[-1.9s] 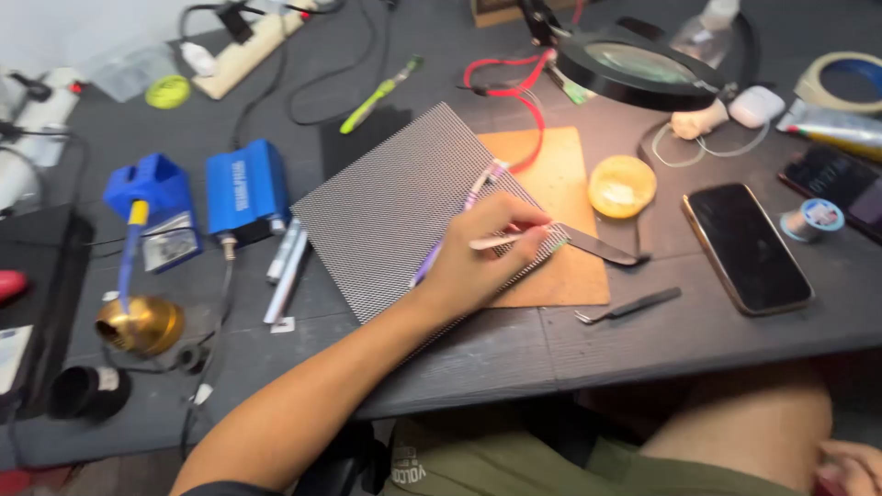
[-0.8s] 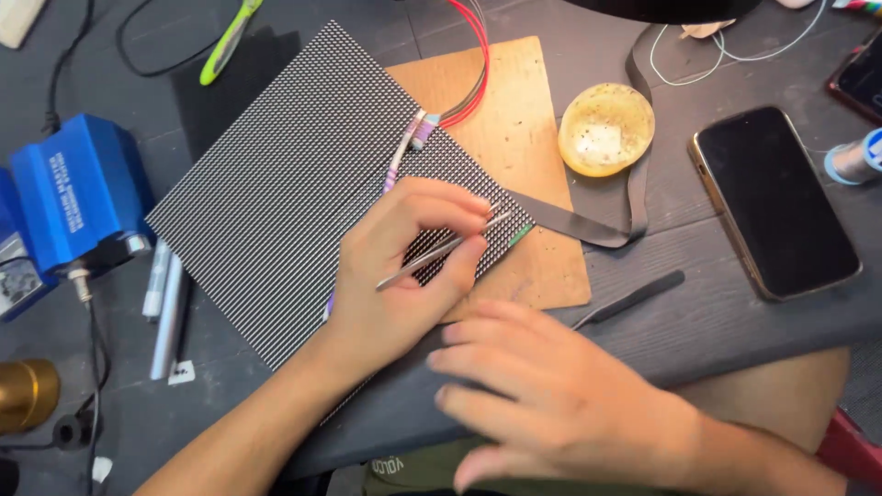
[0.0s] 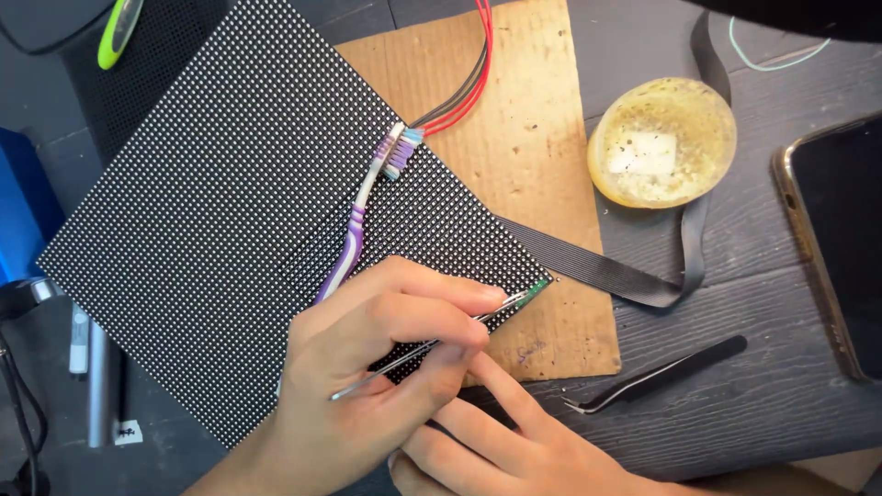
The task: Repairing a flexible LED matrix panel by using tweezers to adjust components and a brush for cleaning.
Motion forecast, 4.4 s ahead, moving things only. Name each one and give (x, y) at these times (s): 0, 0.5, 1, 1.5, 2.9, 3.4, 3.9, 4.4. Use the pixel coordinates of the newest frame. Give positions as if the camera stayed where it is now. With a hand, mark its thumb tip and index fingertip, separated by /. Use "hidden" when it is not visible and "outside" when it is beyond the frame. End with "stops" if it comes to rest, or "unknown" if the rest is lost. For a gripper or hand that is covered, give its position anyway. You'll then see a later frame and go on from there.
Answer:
silver metal tweezers: (427, 347) (439, 335) (454, 325) stops
left hand: (467, 334)/(479, 337) (467, 327)/(474, 319) (478, 311)/(501, 310) (480, 318)/(497, 317) stops
right hand: (428, 446)/(390, 429) (439, 448)/(396, 431) (445, 434)/(398, 420) (446, 425)/(399, 414) stops

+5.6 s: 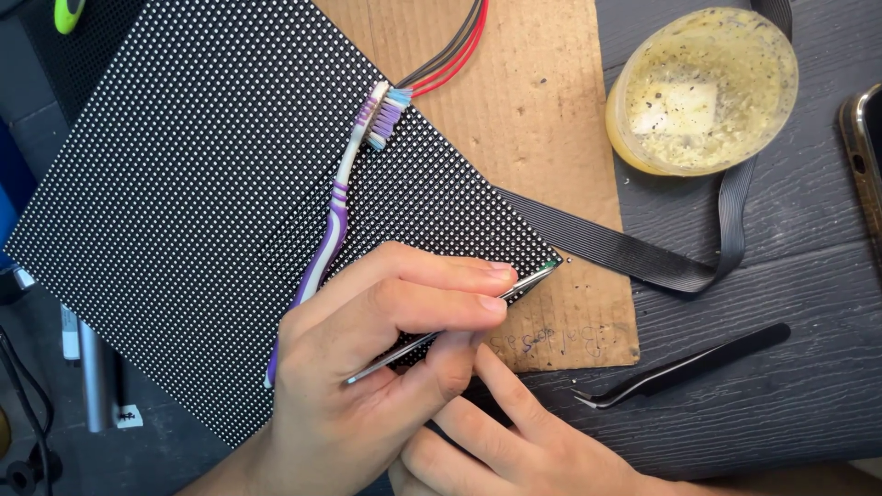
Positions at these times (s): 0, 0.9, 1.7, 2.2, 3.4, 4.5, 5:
left hand: (468, 316)/(495, 310) (471, 317)/(498, 310) (471, 316)/(498, 309) (471, 320)/(498, 307) (478, 314)/(498, 307) (484, 315)/(505, 310) (487, 324)/(516, 308)

